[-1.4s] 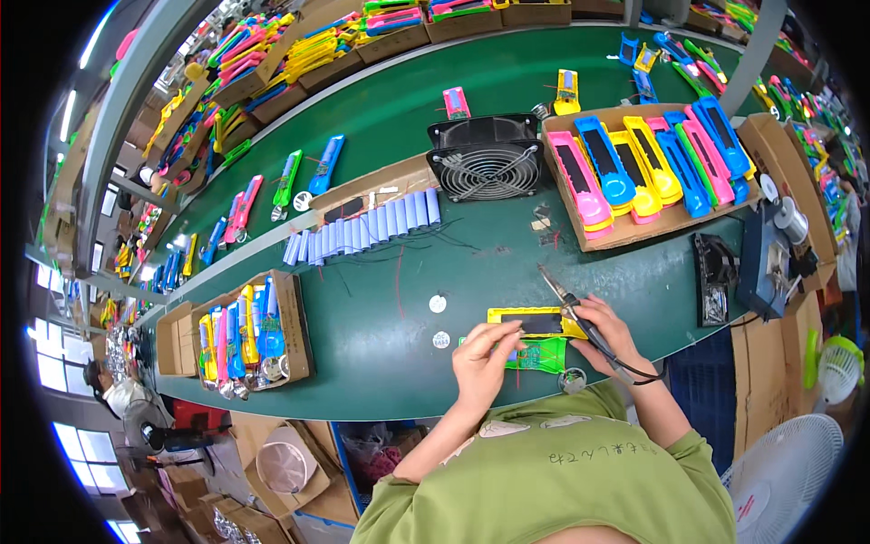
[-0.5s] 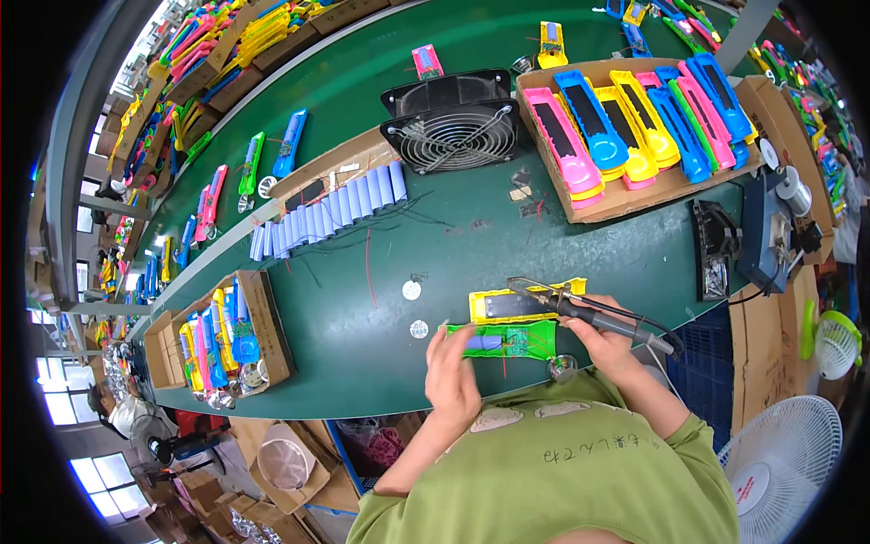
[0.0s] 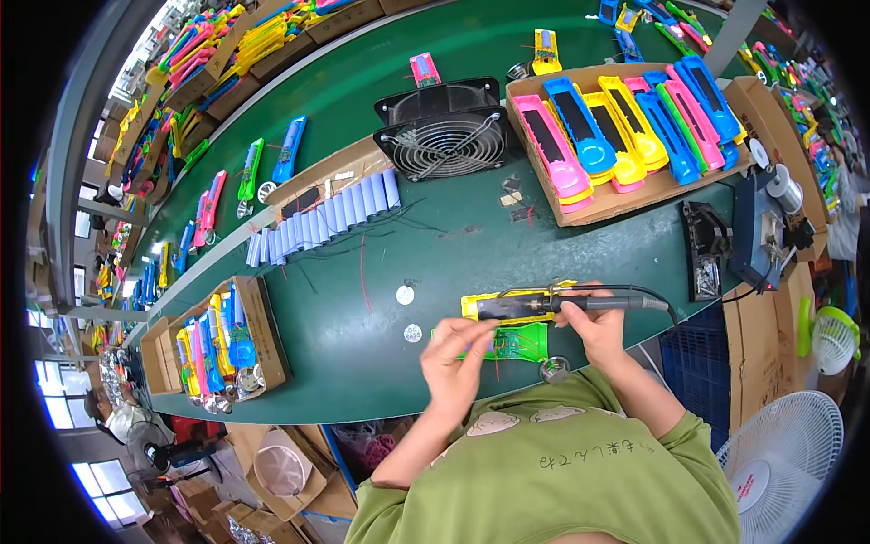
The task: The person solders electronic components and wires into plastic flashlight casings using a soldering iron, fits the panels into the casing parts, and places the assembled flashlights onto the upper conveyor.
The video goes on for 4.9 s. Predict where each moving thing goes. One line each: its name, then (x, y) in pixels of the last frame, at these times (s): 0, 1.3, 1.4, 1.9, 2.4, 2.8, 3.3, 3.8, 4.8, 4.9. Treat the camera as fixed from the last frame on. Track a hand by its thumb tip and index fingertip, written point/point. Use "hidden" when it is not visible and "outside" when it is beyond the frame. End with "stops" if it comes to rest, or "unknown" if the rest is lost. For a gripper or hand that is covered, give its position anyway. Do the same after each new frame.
soldering iron: (578, 303) (591, 304) (592, 313) (595, 311) (586, 308) (576, 323) (589, 301) (589, 302) (531, 336) (522, 335)
yellow casing with solar panel: (518, 305) (526, 305) (519, 305) (528, 304) (521, 307) (487, 312) (493, 309) (496, 308) stops
green flashlight casing with battery: (503, 343) (503, 343) (503, 343) (503, 343) (503, 343) (503, 343) (503, 343) (503, 343) (488, 349) (487, 349)
left hand: (488, 333)/(486, 322) (471, 305)/(464, 308) (463, 310)/(457, 312) (467, 309)/(465, 307) (516, 350)/(530, 335) (487, 319)/(490, 317) stops
right hand: (562, 307)/(564, 291) (570, 307)/(570, 293) (570, 318)/(575, 297) (570, 324)/(581, 285) (565, 324)/(575, 282) (552, 331)/(558, 302) (570, 308)/(569, 296) (568, 310)/(567, 299) (516, 368)/(527, 312) (511, 371)/(521, 311)

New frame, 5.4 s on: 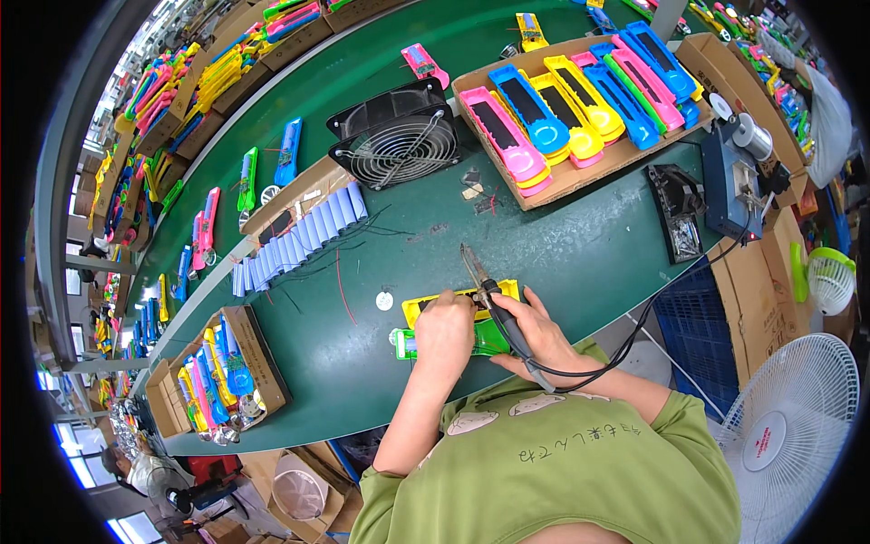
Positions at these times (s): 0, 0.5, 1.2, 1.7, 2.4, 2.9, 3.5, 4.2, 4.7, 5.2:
soldering iron: (504, 320) (511, 290) (582, 333) (576, 329) (587, 320) (584, 325) (586, 327) (577, 333) (586, 326) (573, 331)
green flashlight casing with battery: (455, 341) (463, 320) stops
left hand: (468, 311)/(466, 306) (477, 343)/(481, 335) (485, 329)/(486, 324) (478, 334)/(471, 332) (474, 333)/(472, 331) (454, 352)/(459, 343) (474, 338)/(476, 328) stops
right hand: (499, 357)/(497, 295) (514, 327)/(499, 268) (557, 344)/(562, 325) (554, 332)/(560, 314) (565, 325)/(568, 308) (563, 328)/(566, 312) (563, 329)/(569, 313) (557, 335)/(560, 320) (564, 327)/(567, 312) (551, 334)/(556, 316)

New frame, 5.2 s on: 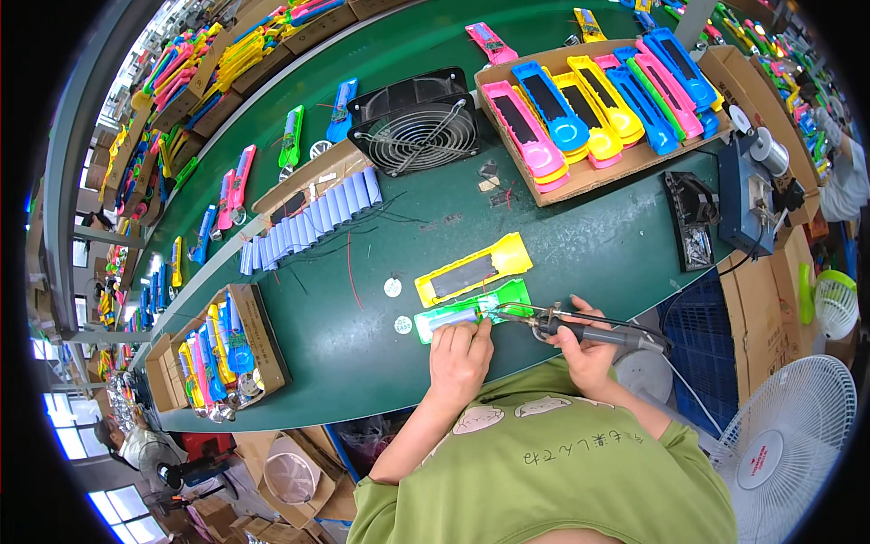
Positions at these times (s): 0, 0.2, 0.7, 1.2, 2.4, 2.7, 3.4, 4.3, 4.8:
soldering iron: (579, 332) (578, 332) (604, 323) (644, 223) (591, 133) (603, 135) (561, 288) (555, 329) (545, 290)
yellow casing with solar panel: (473, 271) (473, 271) (473, 271) (471, 266) (275, 114) (282, 120) stops
green flashlight casing with battery: (473, 311) (472, 311) (474, 311) (473, 307) (294, 114) stops
blue casing with solar panel: (549, 105) (549, 105) (549, 105) (549, 105) (551, 105) (554, 106) (505, 273) (493, 313) (489, 315)
green flashlight casing with battery: (291, 137) (291, 137) (291, 137) (291, 137) (291, 137) (320, 132) (480, 337) (481, 351) (481, 351)
left hand: (482, 335)/(488, 320) (483, 335)/(487, 321) (484, 336)/(487, 322) (417, 280)/(420, 252) (297, 141)/(286, 125) (306, 126)/(309, 114) (491, 368)/(456, 322) (436, 326)/(440, 321) (450, 324)/(451, 323)
right hand: (557, 334)/(563, 316) (557, 332)/(562, 315) (583, 325)/(588, 305) (620, 219)/(631, 191) (572, 162)/(590, 112) (578, 153)/(595, 108) (563, 306)/(553, 266) (550, 332)/(541, 314) (521, 300)/(523, 293)

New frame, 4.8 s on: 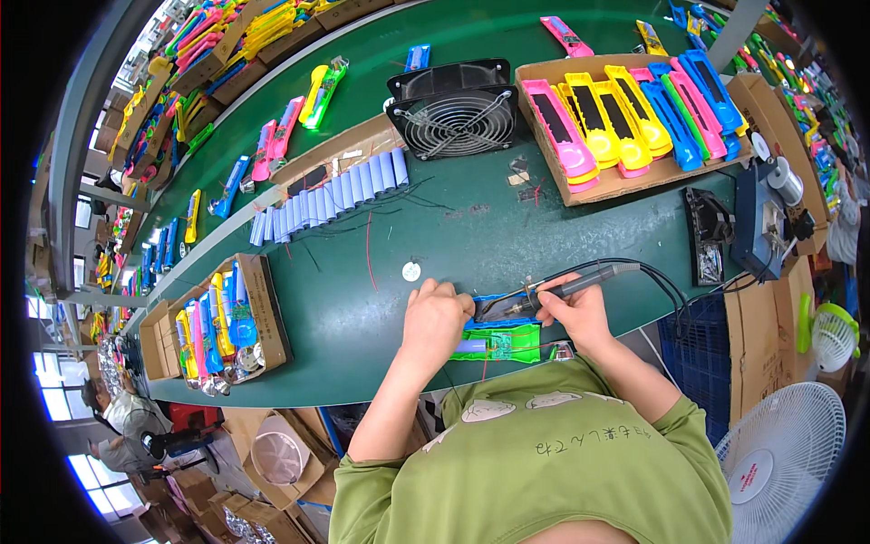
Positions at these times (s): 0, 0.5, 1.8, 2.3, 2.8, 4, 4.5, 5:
soldering iron: (564, 288) (562, 288) (586, 302) (589, 310) (568, 295) (590, 307) (584, 303) (590, 316)
left hand: (465, 314)/(465, 313) (464, 313)/(465, 313) (472, 323)/(468, 300) (477, 327)/(481, 314) (462, 314)/(461, 313) stops
right hand: (539, 296)/(542, 290) (539, 297)/(540, 290) (566, 321)/(581, 283) (570, 324)/(582, 294) (548, 298)/(548, 291) (574, 322)/(587, 292) (565, 321)/(579, 283) (571, 321)/(581, 295)

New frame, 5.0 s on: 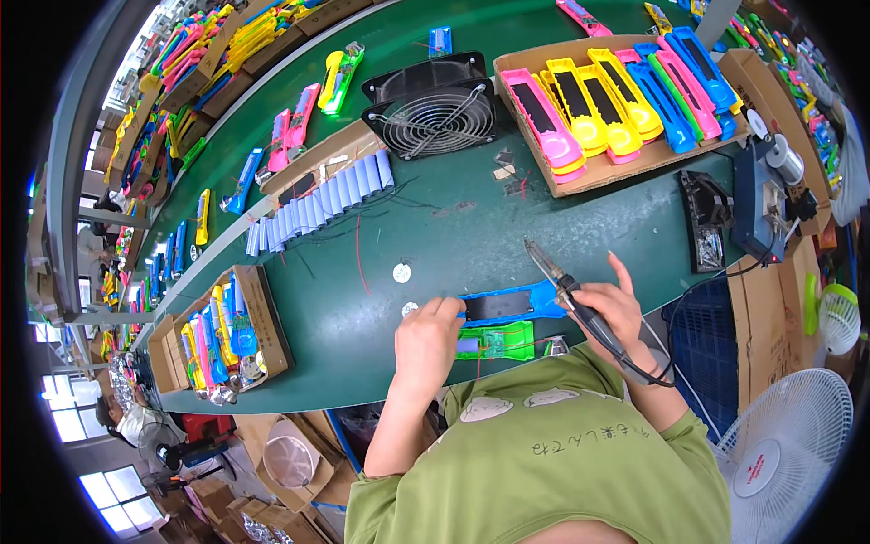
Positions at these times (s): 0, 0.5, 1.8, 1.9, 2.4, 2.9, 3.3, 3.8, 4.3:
soldering iron: (583, 310) (562, 288) (595, 298) (592, 295) (585, 296) (582, 290) (561, 303) (585, 284) (577, 285)
blue casing with solar panel: (507, 306) (493, 306) (506, 302) (506, 303) (509, 305) (506, 304) (482, 305) stops
left hand: (458, 318)/(460, 313) (454, 318)/(453, 318) (456, 314)/(457, 313) (455, 315)/(457, 313) (455, 317)/(457, 315) (509, 342)/(515, 328) (489, 322)/(494, 310) (485, 310)/(488, 309) (486, 308)/(488, 309)
right hand: (565, 316)/(573, 289) (541, 294)/(542, 287) (574, 306)/(584, 279) (569, 311)/(582, 277) (564, 319)/(575, 278) (563, 315)/(575, 274) (545, 314)/(549, 284) (569, 292)/(569, 282) (561, 293)/(563, 284)

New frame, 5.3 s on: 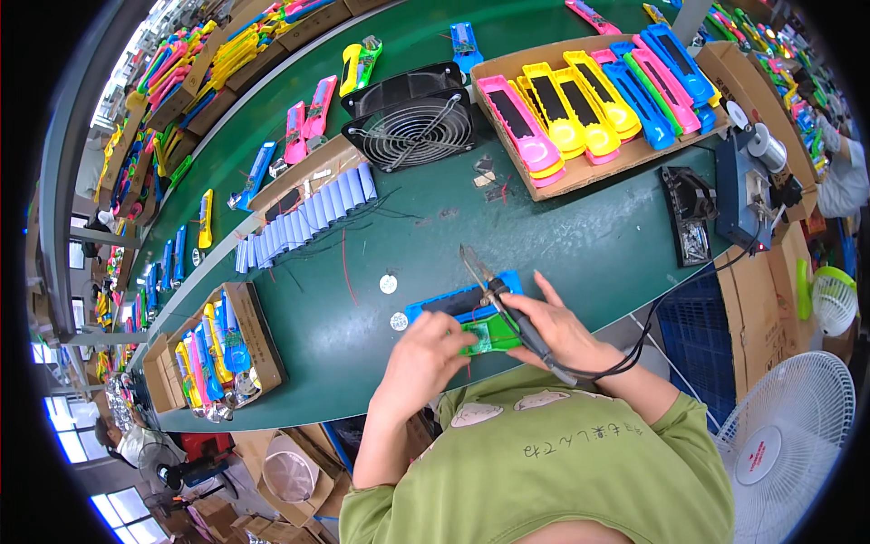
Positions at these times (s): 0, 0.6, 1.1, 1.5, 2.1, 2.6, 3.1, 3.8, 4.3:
soldering iron: (514, 318) (573, 339) (581, 333) (573, 334) (588, 329) (584, 333) (575, 340) (581, 341) (575, 337)
green flashlight casing with battery: (476, 336) (462, 323) stops
left hand: (463, 351)/(468, 336) (480, 339)/(487, 326) (476, 338)/(474, 334) (471, 337)/(468, 335) (470, 336)/(468, 333) (454, 366)/(456, 350) (456, 348)/(456, 339) (474, 352)/(485, 334) (474, 353)/(485, 336)
right hand: (514, 347)/(507, 294) (545, 343)/(555, 323) (562, 335)/(568, 323) (552, 338)/(557, 321) (567, 332)/(571, 314) (565, 338)/(568, 318) (557, 344)/(562, 328) stops

